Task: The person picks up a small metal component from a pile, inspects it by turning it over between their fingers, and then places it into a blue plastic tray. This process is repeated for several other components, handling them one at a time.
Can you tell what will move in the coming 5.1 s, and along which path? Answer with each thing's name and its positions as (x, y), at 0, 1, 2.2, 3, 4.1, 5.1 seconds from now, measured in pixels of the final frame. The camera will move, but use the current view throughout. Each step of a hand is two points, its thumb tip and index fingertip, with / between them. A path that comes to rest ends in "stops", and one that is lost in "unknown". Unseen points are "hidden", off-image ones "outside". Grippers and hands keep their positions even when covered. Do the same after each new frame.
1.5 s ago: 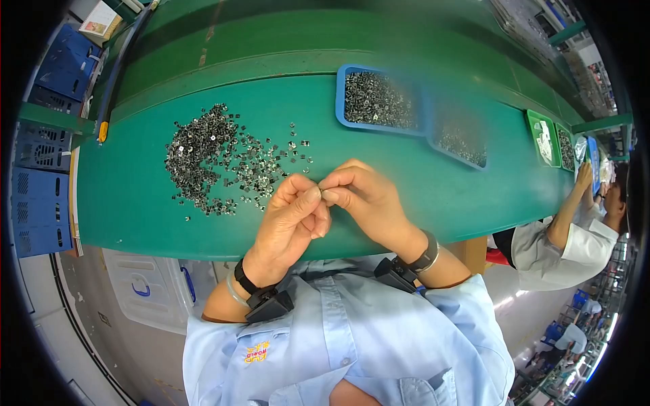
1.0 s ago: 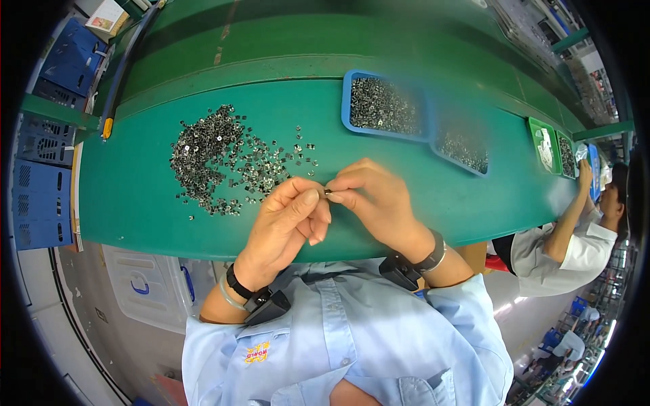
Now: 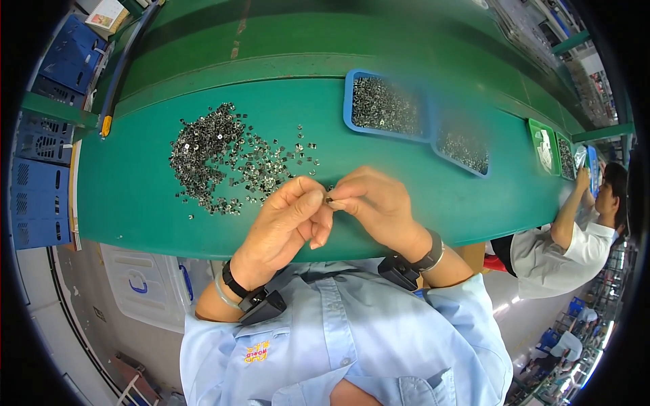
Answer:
small metal component: (330, 187) (330, 187) (333, 174) (328, 186) (330, 191) (336, 200)
left hand: (317, 192)/(322, 204) (266, 182)/(276, 178) (303, 190)/(313, 190) (317, 186)/(332, 187) (320, 186)/(328, 190) (317, 191)/(328, 199)
right hand: (333, 204)/(337, 197) (391, 116)/(393, 106) (339, 180)/(339, 169) (337, 191)/(333, 176) (338, 196)/(340, 186) (339, 202)/(342, 194)

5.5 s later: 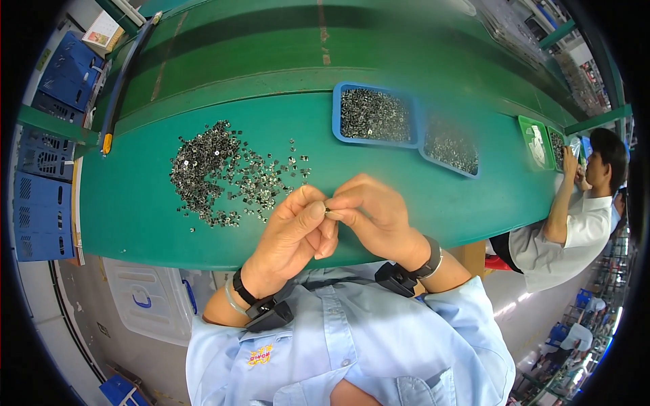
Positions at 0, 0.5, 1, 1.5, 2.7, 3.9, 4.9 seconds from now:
small metal component: (318, 203) (318, 203) (318, 203) (316, 202) (319, 214) (322, 216) (330, 185)
left hand: (313, 203)/(322, 212) (314, 193)/(322, 209) (276, 178)/(290, 186) (279, 201)/(290, 204) (308, 207)/(314, 215) (312, 209)/(317, 210) (311, 198)/(321, 201)
right hand: (331, 213)/(332, 206) (332, 210)/(335, 204) (370, 121)/(372, 115) (327, 209)/(322, 197) (327, 221)/(329, 211) (331, 217)/(332, 210) (339, 191)/(341, 185)

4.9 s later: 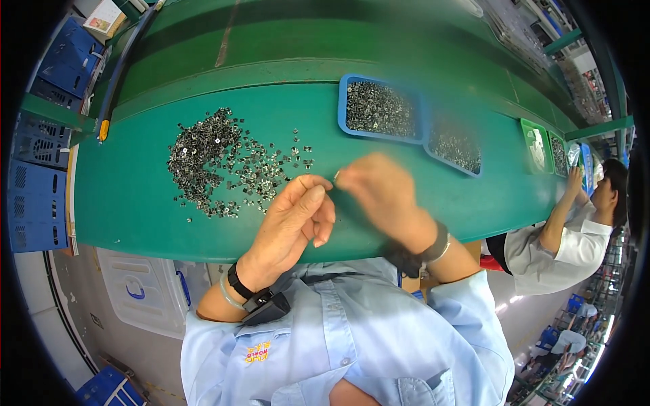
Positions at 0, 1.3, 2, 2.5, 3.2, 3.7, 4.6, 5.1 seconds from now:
small metal component: hidden (330, 193) (326, 204) (328, 197) (330, 207) (332, 195) (340, 192) hidden
left hand: (315, 190)/(325, 193) (319, 192)/(329, 193) (317, 198)/(323, 206) (319, 192)/(323, 199) (318, 201)/(323, 207) (316, 192)/(326, 198) (322, 191)/(332, 197) (266, 185)/(278, 185)
right hand: (344, 183)/(346, 178) (336, 199)/(338, 185) (331, 212)/(334, 202) (334, 203)/(335, 193) (336, 210)/(337, 201) (336, 201)/(335, 193) (345, 194)/(341, 188) (397, 113)/(397, 103)

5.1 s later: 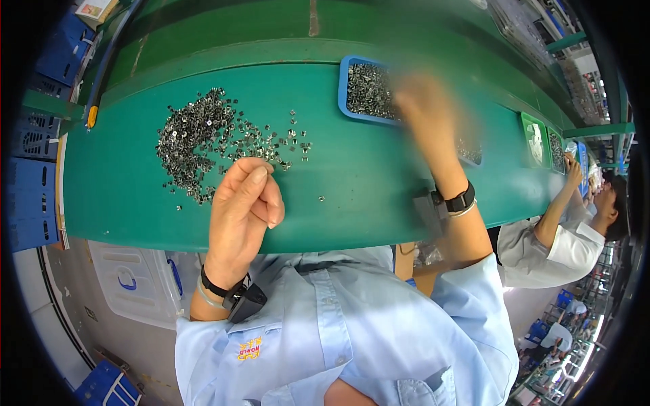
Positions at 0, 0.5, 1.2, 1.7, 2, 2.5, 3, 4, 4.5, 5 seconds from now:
small metal component: (321, 198) (319, 194) (330, 188) (335, 191) (337, 182) (342, 186) (336, 186) (339, 183) hidden hidden
left hand: (261, 170)/(274, 170) (277, 179)/(288, 181) (316, 185)/(327, 189) (317, 188)/(325, 194) (321, 178)/(325, 185) (320, 182)/(327, 190) (319, 180)/(321, 191) (323, 177)/(326, 186) (289, 186)/(299, 191) (293, 174)/(303, 177)
right hand: (400, 98)/(402, 88) (330, 201)/(327, 191) (335, 193)/(338, 183) (332, 198)/(338, 187) (337, 187)/(340, 178) (339, 191)/(340, 181) (335, 192)/(337, 183) (334, 192)/(338, 185) (379, 101)/(379, 87) (326, 161)/(323, 151)

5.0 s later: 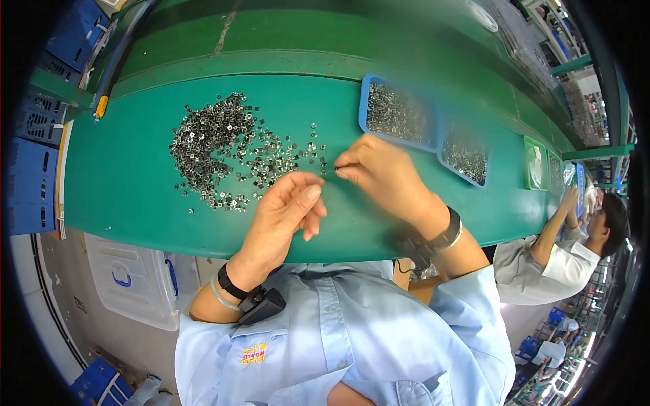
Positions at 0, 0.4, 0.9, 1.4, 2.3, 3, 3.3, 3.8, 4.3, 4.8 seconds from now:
small metal component: (336, 167) (346, 193) (351, 192) (352, 198) (361, 200) (357, 210) (358, 203) (358, 201) (354, 199) (349, 199)
left hand: (315, 186)/(323, 189) (334, 189)/(345, 197) (336, 187)/(351, 192) (338, 192)/(347, 199) (343, 193)/(351, 200) (345, 202)/(346, 209) (342, 194)/(347, 204) (347, 203)/(349, 204) (345, 203)/(345, 199) (340, 206)/(337, 198)
right hand: (345, 175)/(343, 165) (350, 201)/(351, 187) (355, 195)/(357, 185) (353, 204)/(359, 191) (361, 205)/(365, 196) (356, 214)/(360, 204) (355, 209)/(360, 200) unknown

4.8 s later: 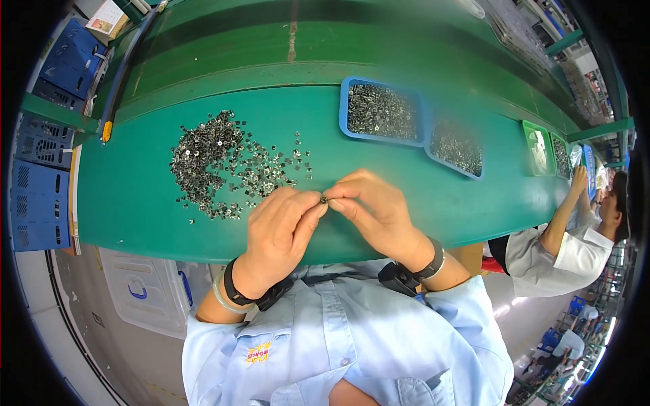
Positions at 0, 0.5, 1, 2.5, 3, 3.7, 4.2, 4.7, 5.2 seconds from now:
small metal component: (298, 133) (298, 133) (298, 133) (298, 133) (298, 133) (297, 131) (307, 185) (319, 195) (322, 196)
left hand: (320, 208)/(314, 200) (322, 212)/(320, 200) (318, 217)/(317, 203) (320, 209)/(323, 195) (313, 221)/(318, 211) (300, 211)/(305, 203) (299, 188)/(308, 186) (307, 192)/(319, 192) (311, 195)/(320, 194)
right hand: (333, 205)/(331, 195) (338, 212)/(334, 203) (332, 215)/(328, 208) (371, 148)/(369, 144) (351, 111)/(348, 107) (306, 137)/(301, 128) (316, 194)/(304, 170) (324, 203)/(323, 187) (329, 202)/(327, 189)

